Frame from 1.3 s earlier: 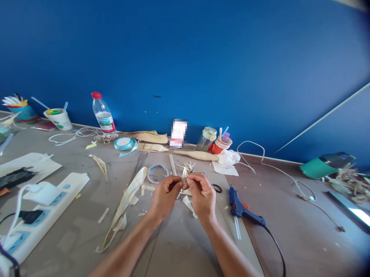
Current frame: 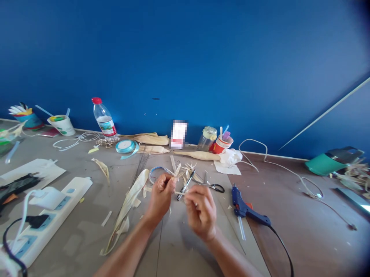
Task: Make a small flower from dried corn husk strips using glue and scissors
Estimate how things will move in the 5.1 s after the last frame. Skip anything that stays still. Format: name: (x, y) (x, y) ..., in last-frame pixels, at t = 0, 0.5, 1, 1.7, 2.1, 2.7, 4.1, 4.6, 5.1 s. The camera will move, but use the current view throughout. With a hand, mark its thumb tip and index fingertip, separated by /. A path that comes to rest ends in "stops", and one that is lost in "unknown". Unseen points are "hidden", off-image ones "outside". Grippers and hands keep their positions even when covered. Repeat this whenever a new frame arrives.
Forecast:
small corn husk flower with wire tie: (175, 174) (185, 180) (184, 183) (186, 182) (187, 182) (188, 182) (186, 180) (185, 180) (183, 179)
left hand: (175, 178)/(175, 185) (183, 183)/(181, 188) (183, 184)/(181, 191) (183, 184)/(182, 191) (185, 187)/(180, 192) (186, 186)/(182, 191) (183, 183)/(186, 186) (183, 185)/(183, 189) (181, 184)/(182, 188)
right hand: (190, 200)/(186, 197) (190, 186)/(189, 181) (186, 194)/(182, 193) (186, 188)/(187, 190) (188, 187)/(189, 187) (190, 187)/(190, 188) (188, 183)/(188, 185) (186, 184)/(187, 187) (188, 185)/(182, 187)

